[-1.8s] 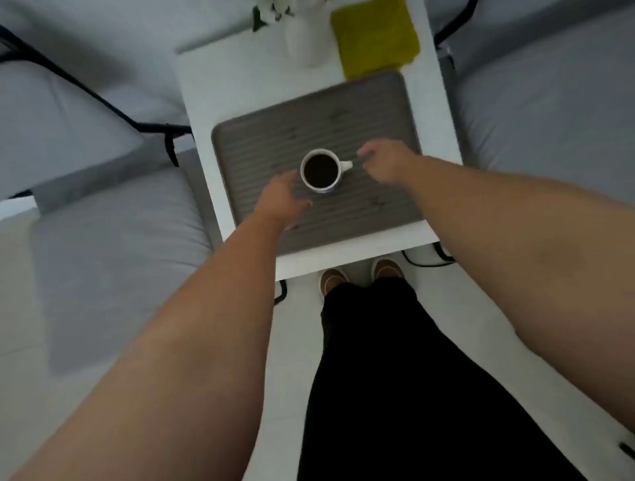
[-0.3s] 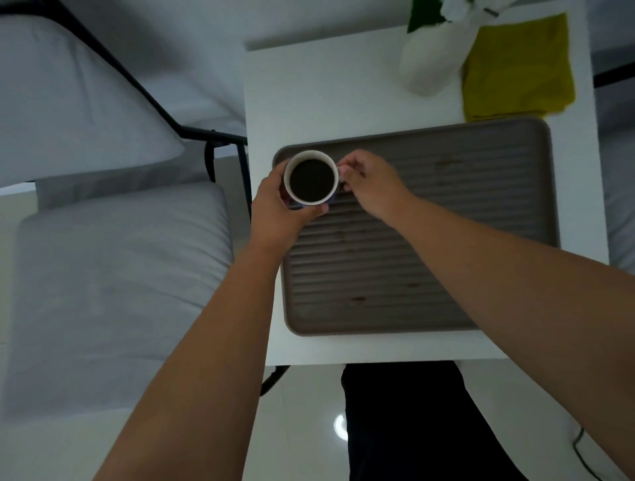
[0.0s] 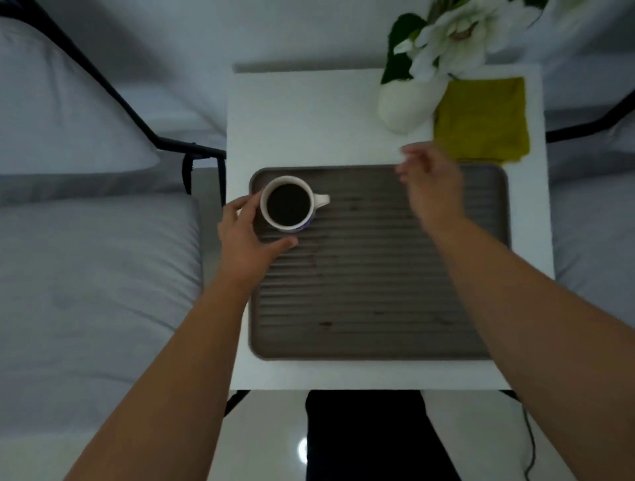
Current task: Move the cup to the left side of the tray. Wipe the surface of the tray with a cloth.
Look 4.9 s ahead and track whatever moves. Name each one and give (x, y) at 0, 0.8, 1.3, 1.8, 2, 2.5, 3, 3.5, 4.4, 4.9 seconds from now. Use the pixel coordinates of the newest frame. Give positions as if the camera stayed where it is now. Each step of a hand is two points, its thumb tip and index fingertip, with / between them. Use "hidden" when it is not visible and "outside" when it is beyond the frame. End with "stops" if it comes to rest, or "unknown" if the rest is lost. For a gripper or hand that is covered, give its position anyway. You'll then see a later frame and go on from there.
yellow cloth: (481, 119) (472, 117) (493, 233) (371, 235) (354, 231) (395, 213) (418, 203) (462, 214) (409, 221) (473, 231)
left hand: (295, 241)/(266, 193) (291, 263)/(252, 224) (286, 270)/(250, 236) (281, 276)/(257, 251) (253, 284)/(241, 250) (250, 288)/(241, 251) (251, 284)/(242, 252) stops
right hand: (410, 161)/(399, 154) (497, 135)/(500, 124) (518, 204)/(523, 185) (352, 259)/(350, 236) (341, 251)/(336, 221) (370, 225)/(375, 198) (406, 215)/(397, 180) (451, 230)/(447, 198) (399, 236)/(392, 200) (462, 252)/(454, 217)

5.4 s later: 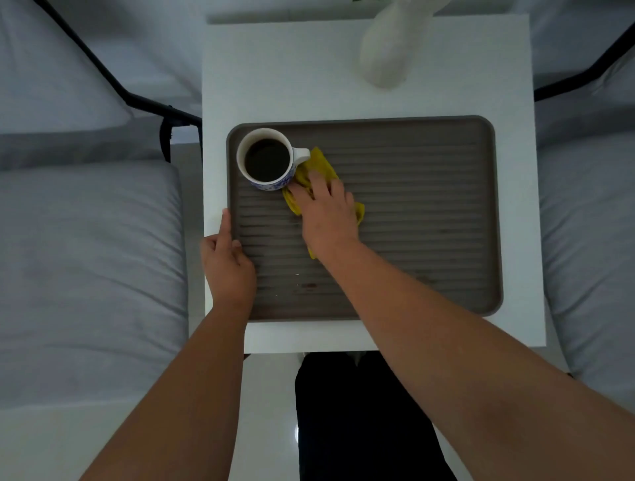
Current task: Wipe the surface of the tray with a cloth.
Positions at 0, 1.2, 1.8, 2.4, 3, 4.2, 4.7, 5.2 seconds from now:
yellow cloth: (319, 194) (369, 205) (463, 211) (292, 220) (358, 238) (277, 242) (437, 242) (311, 246)
right hand: (308, 213)/(293, 181) (356, 218)/(348, 183) (461, 226)/(456, 188) (284, 238)/(278, 200) (348, 253)/(344, 213) (269, 254)/(257, 221) (425, 261)/(428, 221) (308, 266)/(293, 233)

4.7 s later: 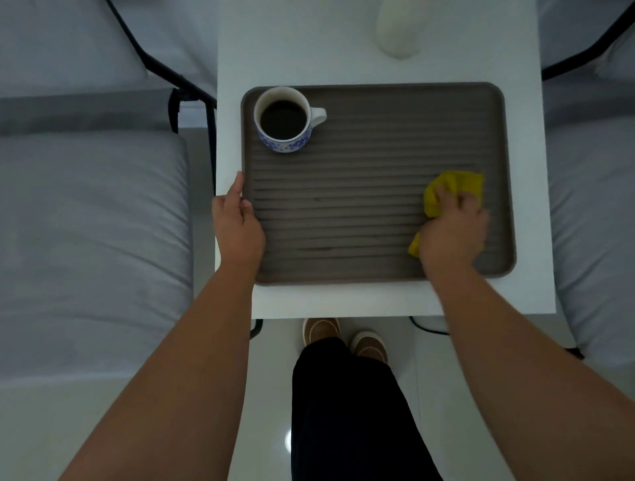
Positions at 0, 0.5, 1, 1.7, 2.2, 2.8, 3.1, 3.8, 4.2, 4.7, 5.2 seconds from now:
yellow cloth: (449, 207) (324, 210) (408, 226) (474, 235) (299, 243) (483, 253) (327, 256) (316, 253) (316, 248) (277, 252) (480, 256)
left hand: (240, 202)/(236, 174) (238, 205)/(235, 174) (238, 203)/(235, 173) (239, 203)/(236, 175) (239, 204)/(235, 173) (239, 206)/(234, 176) (238, 204)/(233, 175) (240, 204)/(234, 181) (243, 206)/(237, 198) stops
right hand: (438, 227)/(441, 187) (321, 230)/(307, 197) (398, 245)/(396, 205) (473, 262)/(463, 229) (292, 266)/(278, 243) (492, 274)/(477, 252) (325, 279)/(305, 253) (314, 274)/(294, 245) (313, 265)/(294, 236) (275, 276)/(253, 252) (493, 269)/(471, 257)

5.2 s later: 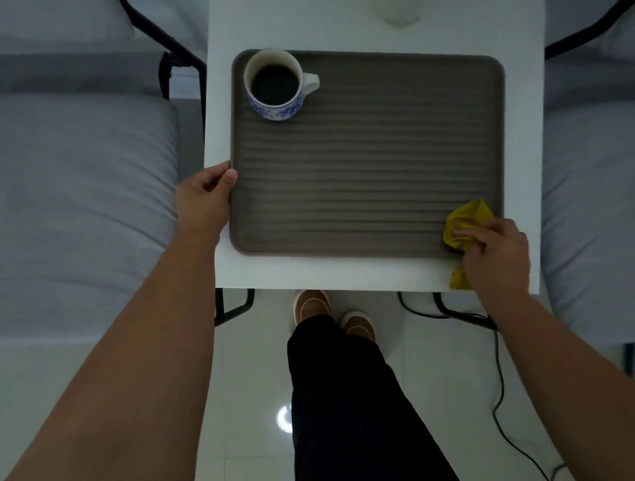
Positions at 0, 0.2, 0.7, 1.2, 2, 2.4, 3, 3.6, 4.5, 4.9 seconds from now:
yellow cloth: (468, 234) (427, 226) (462, 222) (321, 219) (367, 151) (414, 124) (438, 108) (465, 111) (274, 185) (414, 196)
right hand: (480, 247)/(460, 235) (422, 232)/(417, 210) (465, 240)/(455, 214) (316, 230)/(303, 200) (365, 166)/(360, 130) (404, 132)/(406, 97) (435, 111)/(436, 85) (459, 125)/(466, 91) (283, 212)/(257, 184) (426, 227)/(400, 200)

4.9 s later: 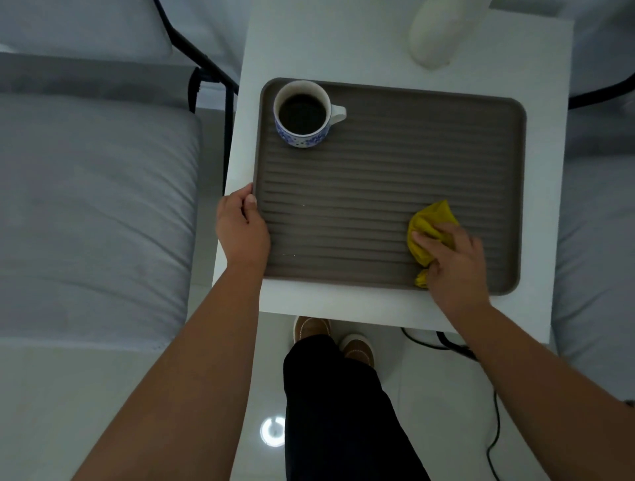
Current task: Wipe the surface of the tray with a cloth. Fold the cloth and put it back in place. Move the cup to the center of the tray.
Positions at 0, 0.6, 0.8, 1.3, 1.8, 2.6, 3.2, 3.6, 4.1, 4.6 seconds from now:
blue and white coffee cup: (302, 114) (302, 114) (302, 114) (302, 114) (302, 114) (302, 114) (302, 114) (302, 114) (302, 115) (333, 125)
yellow cloth: (434, 237) (372, 251) (453, 260) (488, 281) (480, 279) (521, 113) (492, 73) (512, 70) stops
left hand: (246, 198)/(248, 185) (247, 197)/(249, 185) (248, 197)/(250, 185) (371, 238)/(370, 216) (485, 258)/(490, 278) (536, 63)/(556, 54) (498, 92)/(494, 71) (363, 170)/(365, 156) (307, 150)/(282, 116) (341, 156)/(314, 116)
right hand: (441, 266)/(417, 237) (389, 280)/(365, 267) (471, 285)/(445, 275) (546, 282)/(532, 255) (586, 276)/(610, 261) (626, 75)/(622, 51) (555, 106)/(548, 88) (433, 132)/(421, 117) (339, 116)/(333, 114) (364, 130)/(359, 131)

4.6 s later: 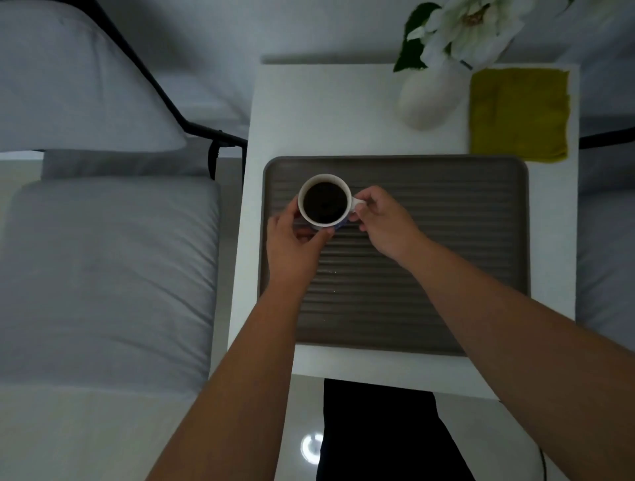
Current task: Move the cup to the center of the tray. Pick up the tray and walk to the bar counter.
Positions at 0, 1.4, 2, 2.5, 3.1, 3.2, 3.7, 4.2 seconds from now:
blue and white coffee cup: (324, 202) (397, 249) (492, 312) outside hidden hidden hidden hidden
gray-brown ribbed tray: (395, 251) (394, 252) (472, 320) outside hidden hidden hidden hidden
left hand: (333, 229)/(307, 194) (257, 259)/(248, 242) (277, 270)/(280, 240) outside unknown
right hand: (355, 202)/(349, 205) (528, 268)/(532, 250) outside outside unknown

